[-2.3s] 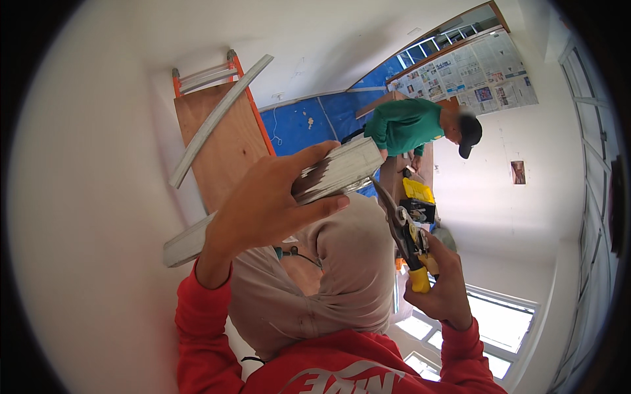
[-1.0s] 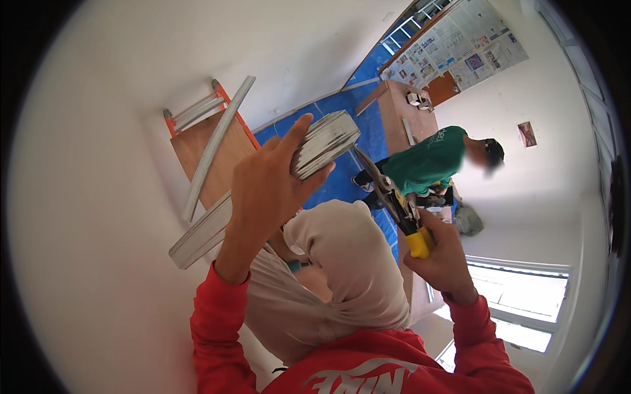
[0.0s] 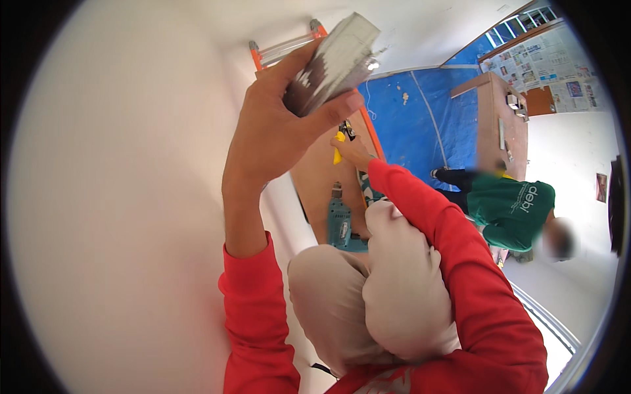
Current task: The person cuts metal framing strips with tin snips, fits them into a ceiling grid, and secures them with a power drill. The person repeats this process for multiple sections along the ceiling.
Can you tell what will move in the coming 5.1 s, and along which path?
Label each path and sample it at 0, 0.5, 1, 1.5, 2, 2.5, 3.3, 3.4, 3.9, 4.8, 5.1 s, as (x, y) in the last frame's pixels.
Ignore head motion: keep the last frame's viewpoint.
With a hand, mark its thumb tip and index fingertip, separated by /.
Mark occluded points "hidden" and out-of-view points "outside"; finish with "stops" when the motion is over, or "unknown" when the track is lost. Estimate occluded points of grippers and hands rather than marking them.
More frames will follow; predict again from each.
short ribbed metal channel: (301, 103) (314, 125) (348, 158) (354, 165) (347, 163) (345, 162) (343, 151) (344, 151) (347, 145) (358, 153) (359, 145)
yellow-handled tin snips: (343, 136) hidden hidden hidden hidden hidden hidden hidden hidden (315, 130) (315, 130)
left hand: (364, 100)/(323, 47) (375, 125)/(346, 69) (392, 177)/(381, 99) (398, 183)/(387, 111) (391, 168)/(374, 102) (384, 165)/(373, 103) (387, 146)/(381, 92) (388, 145)/(384, 92) (383, 138)/(365, 88) (399, 146)/(381, 104) (395, 137)/(381, 86)
right hand: (336, 143)/(348, 140) (357, 113)/(361, 108) (415, 171)/(430, 144) (423, 175)/(435, 161) (423, 177)/(434, 158) (427, 166)/(433, 155) (412, 147)/(424, 141) (413, 146)/(424, 141) (427, 139)/(432, 125) (448, 135)/(451, 123) (452, 126)/(440, 122)

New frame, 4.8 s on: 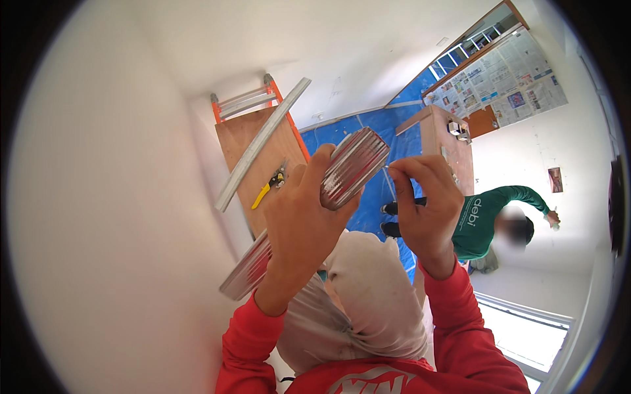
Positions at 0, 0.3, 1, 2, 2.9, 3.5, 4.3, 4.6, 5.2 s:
short ribbed metal channel: (311, 202) (312, 194) (272, 162) (230, 167) (169, 129) (187, 206) (231, 240) (239, 233) (231, 231)
yellow-handled tin snips: (270, 185) (270, 185) hidden (290, 181) (403, 160) (360, 177) (299, 175) (297, 177) (290, 184)
left hand: (348, 191)/(330, 154) (344, 183)/(330, 138) (315, 153)/(283, 118) (248, 161)/(220, 132) outside/(183, 46) (198, 114)/(174, 107) (208, 129)/(197, 145) (216, 136)/(202, 148) (206, 137)/(195, 146)
right hand: (392, 174)/(394, 164) (395, 167)/(384, 164) (360, 154)/(344, 160) (290, 177)/(283, 179) (385, 321)/(402, 126) (369, 279)/(389, 147) (311, 242)/(294, 175) (307, 237)/(290, 188) (299, 250)/(273, 193)

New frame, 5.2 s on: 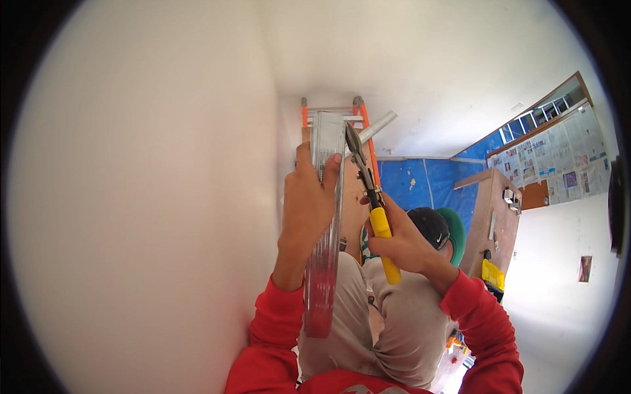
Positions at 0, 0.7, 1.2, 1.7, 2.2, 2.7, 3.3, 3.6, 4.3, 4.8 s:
short ribbed metal channel: (327, 219) (327, 221) (321, 219) (291, 225) (289, 210) (279, 211) (305, 128) outside hidden hidden
yellow-handled tin snips: (375, 202) (374, 207) (377, 205) (358, 201) (333, 198) stops
left hand: (337, 153)/(317, 153) (338, 159)/(318, 157) (332, 158)/(318, 155) (298, 159)/(286, 159) (300, 177)/(286, 157) (255, 165)/(300, 145) (283, 30)/(287, 12) outside unknown
right hand: (368, 246)/(361, 204) (372, 252)/(365, 212) (377, 247)/(365, 214) (358, 218)/(357, 208) (338, 216)/(350, 213) (331, 208)/(341, 198) (322, 267)/(341, 180) (406, 127)/(397, 72) (371, 217)/(390, 185) (366, 204)/(385, 176)

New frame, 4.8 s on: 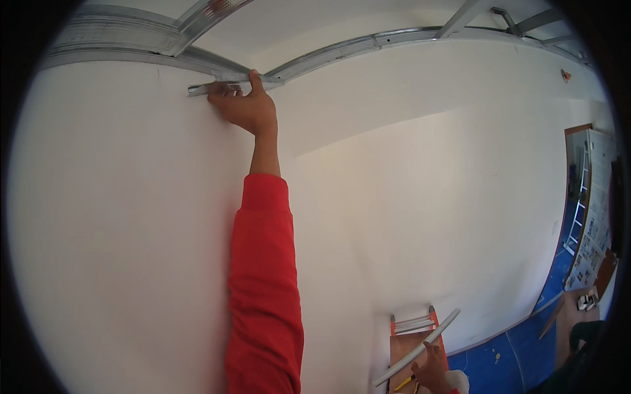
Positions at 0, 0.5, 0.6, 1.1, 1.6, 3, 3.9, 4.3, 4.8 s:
short ribbed metal channel: (235, 87) (223, 58) (225, 59) (220, 62) (212, 59) (216, 55) (213, 48) (211, 46) (218, 48)
left hand: (256, 74)/(221, 84) (255, 53)/(216, 73) (256, 55)/(217, 76) (256, 59)/(224, 75) (259, 58)/(223, 74) (278, 67)/(245, 76) (266, 64)/(238, 78) (267, 62)/(241, 77) (255, 46)/(235, 66)
right hand: (414, 367)/(427, 345) (412, 362)/(422, 346) (412, 363)/(421, 347) (350, 210)/(353, 176) (208, 19)/(231, 21) (204, 57)/(235, 43) (202, 53)/(231, 40) (197, 50)/(228, 40) (211, 59)/(233, 40)

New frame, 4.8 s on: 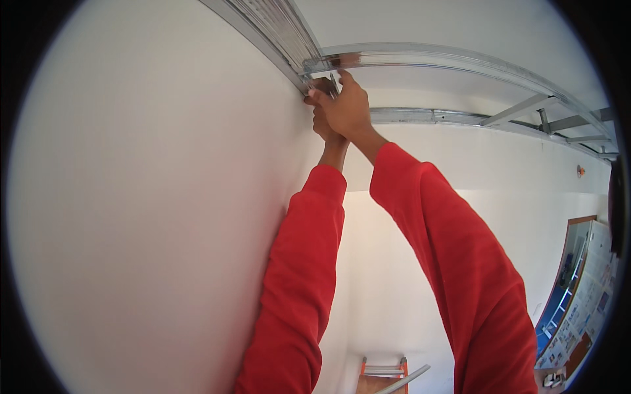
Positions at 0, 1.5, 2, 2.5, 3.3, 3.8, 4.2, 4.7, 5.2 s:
short ribbed metal channel: (325, 87) (327, 91) (329, 92) (329, 92) (322, 99) stops
left hand: (343, 91)/(318, 100) (335, 109)/(315, 98) (359, 266)/(348, 250) (350, 316)/(347, 305) (348, 319)/(338, 303) (350, 323)/(339, 306) stops
right hand: (313, 91)/(333, 82) (336, 89)/(343, 71) (357, 156)/(362, 135) (319, 96)/(354, 75) (303, 81)/(312, 67) (300, 81)/(306, 69) (296, 80)/(302, 67) (300, 83)/(305, 73) (300, 83)/(306, 68)

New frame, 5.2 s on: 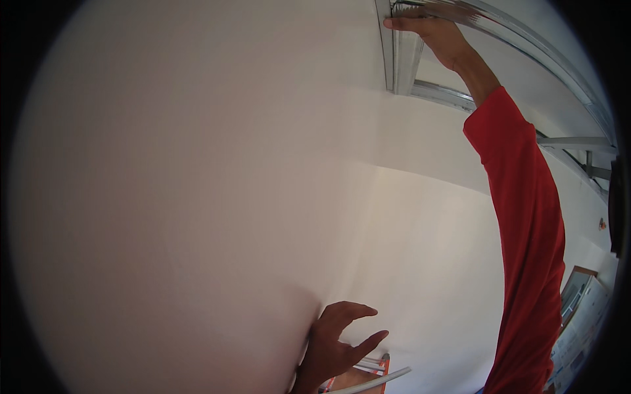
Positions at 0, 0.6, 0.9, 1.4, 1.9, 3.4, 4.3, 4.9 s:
short ribbed metal channel: (406, 53) (406, 52) (406, 53) (407, 52) (406, 52) (380, 37) hidden hidden
left hand: (384, 333)/(372, 313) (383, 334)/(371, 315) (383, 333)/(371, 315) (379, 331)/(368, 314) (379, 327)/(368, 313) (356, 363)/(353, 353) outside outside
right hand: (383, 25)/(388, 14) (384, 17)/(384, 9) (386, 13)/(384, 4) (399, 19)/(402, 21) (405, 13)/(417, 23) (351, 392)/(375, 374) outside outside

